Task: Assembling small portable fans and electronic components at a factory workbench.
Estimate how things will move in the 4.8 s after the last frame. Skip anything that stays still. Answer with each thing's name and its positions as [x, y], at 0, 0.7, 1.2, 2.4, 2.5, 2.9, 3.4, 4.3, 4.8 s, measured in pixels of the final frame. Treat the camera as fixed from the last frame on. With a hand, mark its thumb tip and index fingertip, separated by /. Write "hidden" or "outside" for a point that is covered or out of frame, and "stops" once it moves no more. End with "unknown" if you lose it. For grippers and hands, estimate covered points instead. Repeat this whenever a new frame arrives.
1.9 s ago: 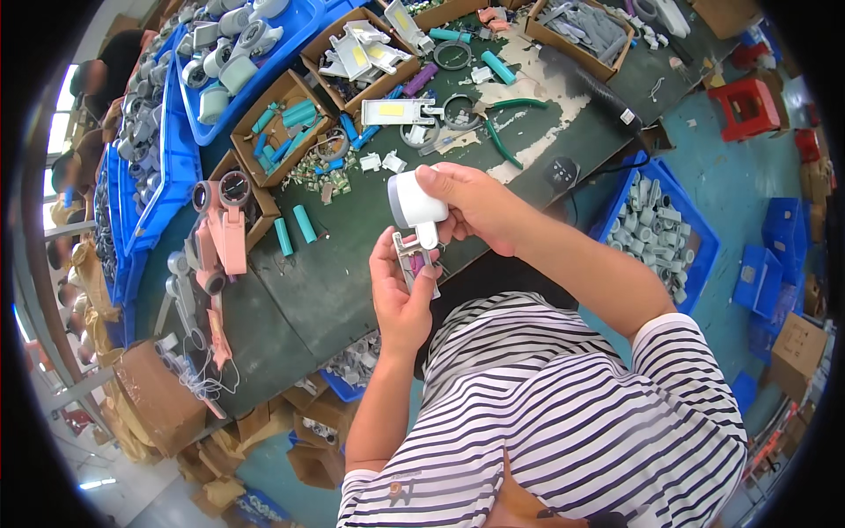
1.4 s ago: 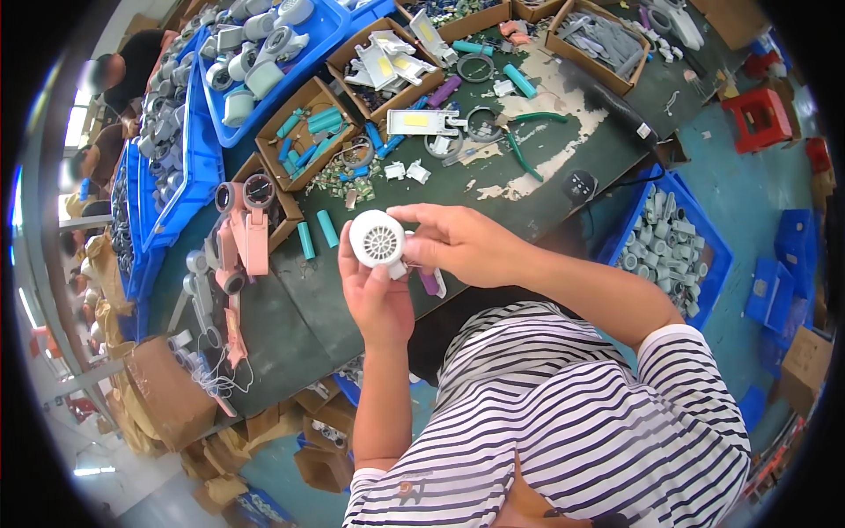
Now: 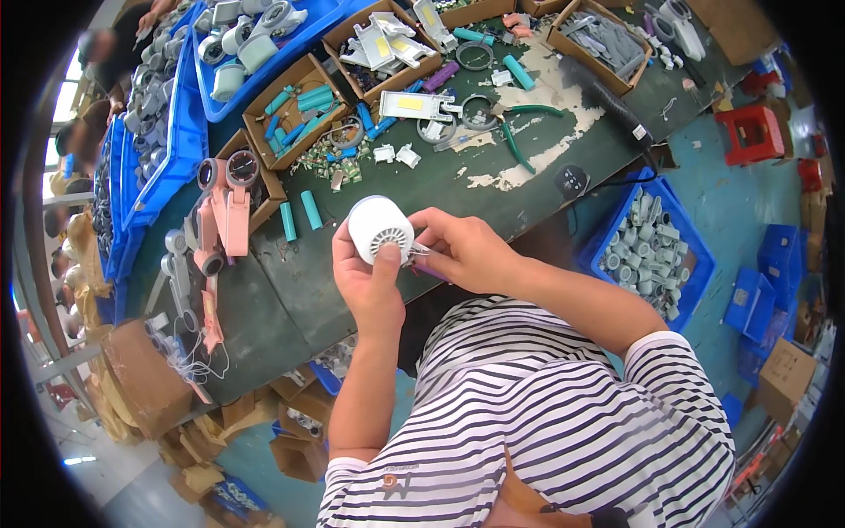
white round fan head: [380, 231] [424, 179] [424, 183] [414, 203] [409, 206] [407, 207] [406, 204] [402, 214] [402, 211]
white fan handle with purple battery: [425, 261] [433, 250] [435, 252] [436, 277] [431, 280] [414, 291] [414, 290] [411, 300] [411, 298]
left hand: [387, 239]/[360, 212] [409, 244]/[398, 219] [415, 252]/[393, 227] [430, 291]/[405, 273] [423, 291]/[404, 271] [396, 281]/[403, 256] [387, 279]/[398, 241] [380, 287]/[395, 253] [383, 285]/[399, 249]
right hand: [423, 264]/[411, 236] [422, 226]/[420, 223] [424, 229]/[423, 226] [428, 254]/[425, 249] [426, 256]/[423, 251] [423, 263]/[420, 254] [422, 262]/[426, 252] [416, 277]/[423, 268] [416, 274]/[423, 266]

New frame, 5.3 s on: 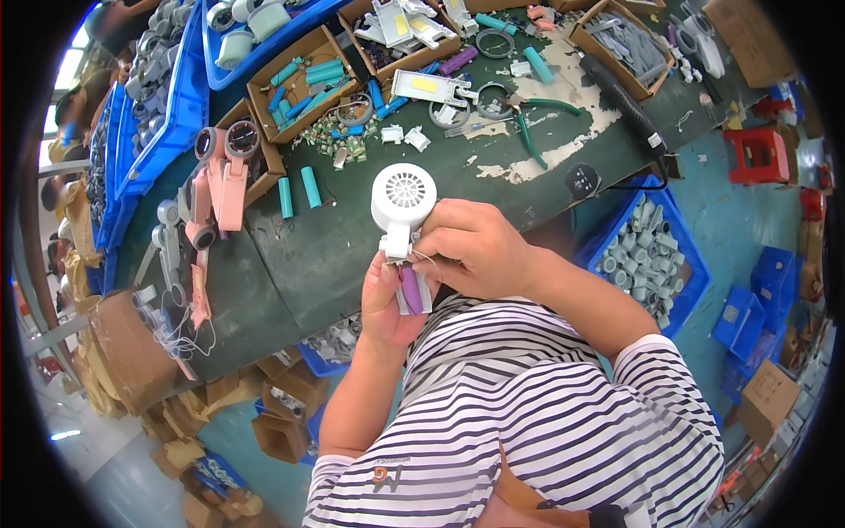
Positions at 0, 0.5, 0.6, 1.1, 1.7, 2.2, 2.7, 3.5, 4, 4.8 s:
white round fan head: [403, 199] [409, 199] [405, 202] [405, 200] [406, 213] [399, 212] [401, 233] hidden hidden [399, 231]
white fan handle with purple battery: [409, 284] [413, 277] [412, 278] [408, 271] [406, 272] [398, 267] [370, 278] [380, 263] [358, 257] [374, 251]
left hand: [381, 264]/[402, 233] [393, 257]/[409, 229] [400, 271]/[407, 238] [392, 260]/[390, 236] [394, 262]/[385, 245] [370, 253]/[363, 231] [349, 256]/[367, 235] [360, 254]/[349, 240] [358, 260]/[343, 251] [356, 233]/[344, 212]
right hand: [424, 265]/[425, 254] [430, 259]/[428, 253] [428, 262]/[427, 254] [416, 254]/[412, 242] [409, 253]/[411, 244] [420, 253]/[409, 233] [393, 250]/[384, 233] [381, 245]/[385, 238] [374, 248]/[379, 248] [388, 223]/[392, 218]

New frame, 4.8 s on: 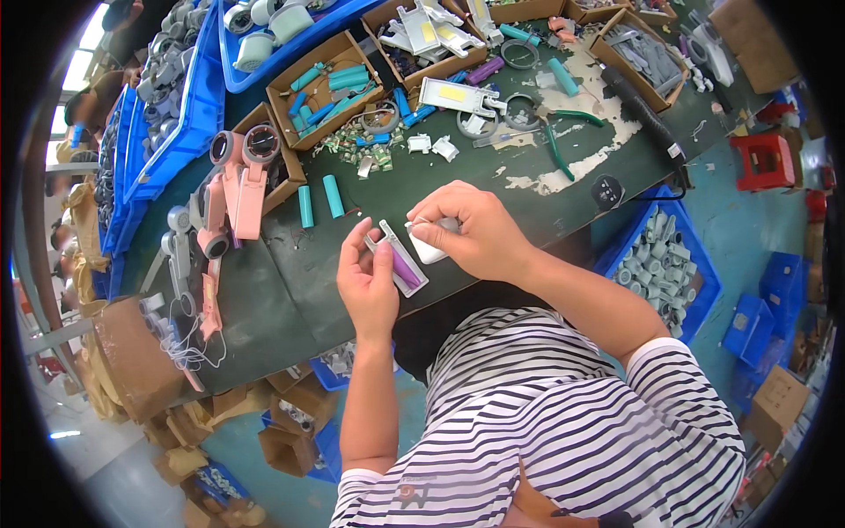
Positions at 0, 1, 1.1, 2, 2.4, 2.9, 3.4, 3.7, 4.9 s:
white round fan head: [430, 242] [440, 226] [440, 225] [424, 202] [432, 199] [424, 196] [422, 204] stops
left hand: [382, 244]/[369, 222] [400, 210]/[395, 203] [401, 206]/[395, 199] [376, 172]/[376, 161] [395, 171]/[394, 158] [377, 166]/[379, 160] [370, 172]/[372, 156] [370, 171]/[372, 157] [377, 185]/[368, 164]
right hand: [419, 233]/[423, 228] [435, 205]/[429, 190] [437, 201]/[431, 189] [615, 192]/[634, 166] [570, 182]/[578, 155] [401, 170]/[403, 162] [398, 173]/[400, 166] [402, 170]/[405, 169] [401, 175]/[407, 171]

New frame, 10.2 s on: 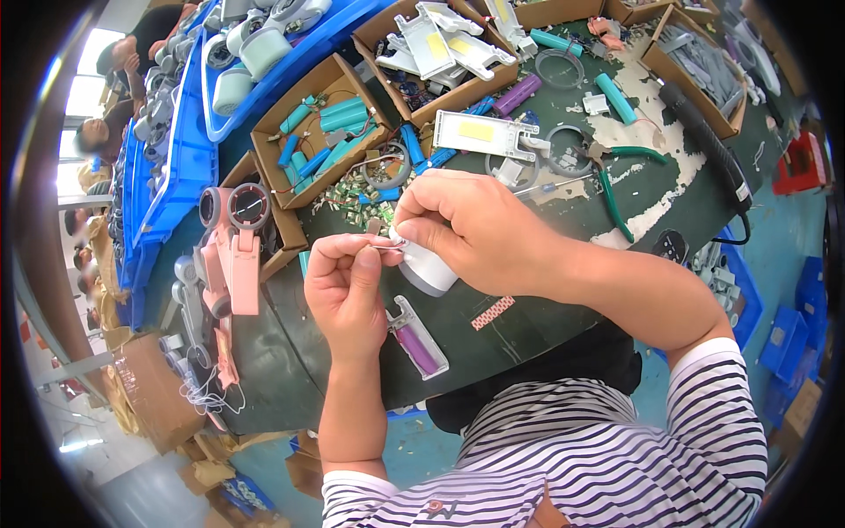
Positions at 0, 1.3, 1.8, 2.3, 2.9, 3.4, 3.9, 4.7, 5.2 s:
left hand: [369, 254]/[365, 243] [383, 258]/[377, 252] [384, 256]/[384, 237] [382, 261]/[376, 242] stops
right hand: [409, 228]/[414, 223] [403, 265]/[402, 250] [413, 243]/[420, 241] [414, 245]/[424, 244] [414, 244]/[424, 241] [410, 246]/[424, 246] [411, 252]/[421, 239] [412, 245]/[423, 245] [408, 252]/[419, 244]

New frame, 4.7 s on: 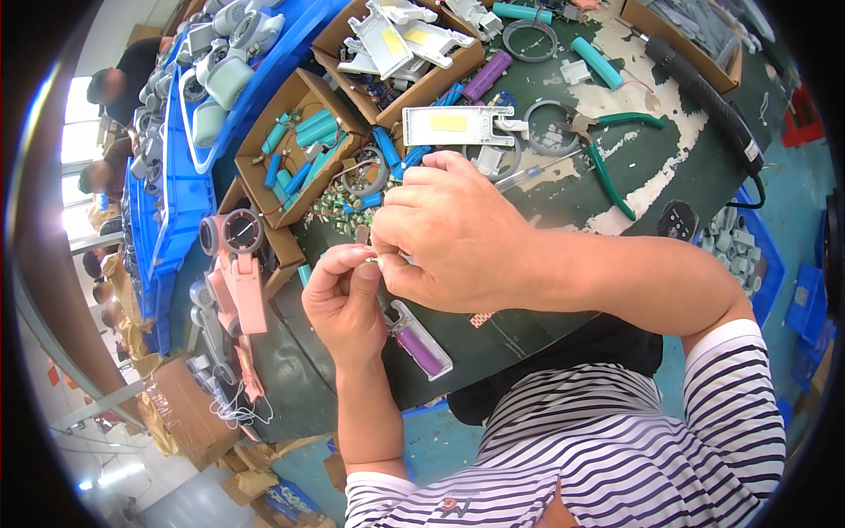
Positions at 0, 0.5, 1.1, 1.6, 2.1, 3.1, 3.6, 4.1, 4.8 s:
white round fan head: [411, 261] [412, 264] [422, 261] [422, 260] [422, 259] [418, 262] [419, 269] [409, 253] [393, 312]
left hand: [367, 263]/[362, 253] [366, 265]/[362, 254] [382, 265]/[371, 256] [376, 267]/[369, 253] [379, 267]/[372, 254] [371, 263]/[363, 251] [385, 264]/[352, 234] [380, 265]/[341, 233] [339, 287]/[346, 279]
right hand: [394, 251]/[405, 250] [391, 259]/[401, 249] [401, 254]/[403, 253] [397, 259]/[404, 254] [395, 258]/[399, 252] [391, 258]/[391, 246] [403, 267]/[385, 246] [428, 280]/[373, 219] [406, 341]/[351, 256]

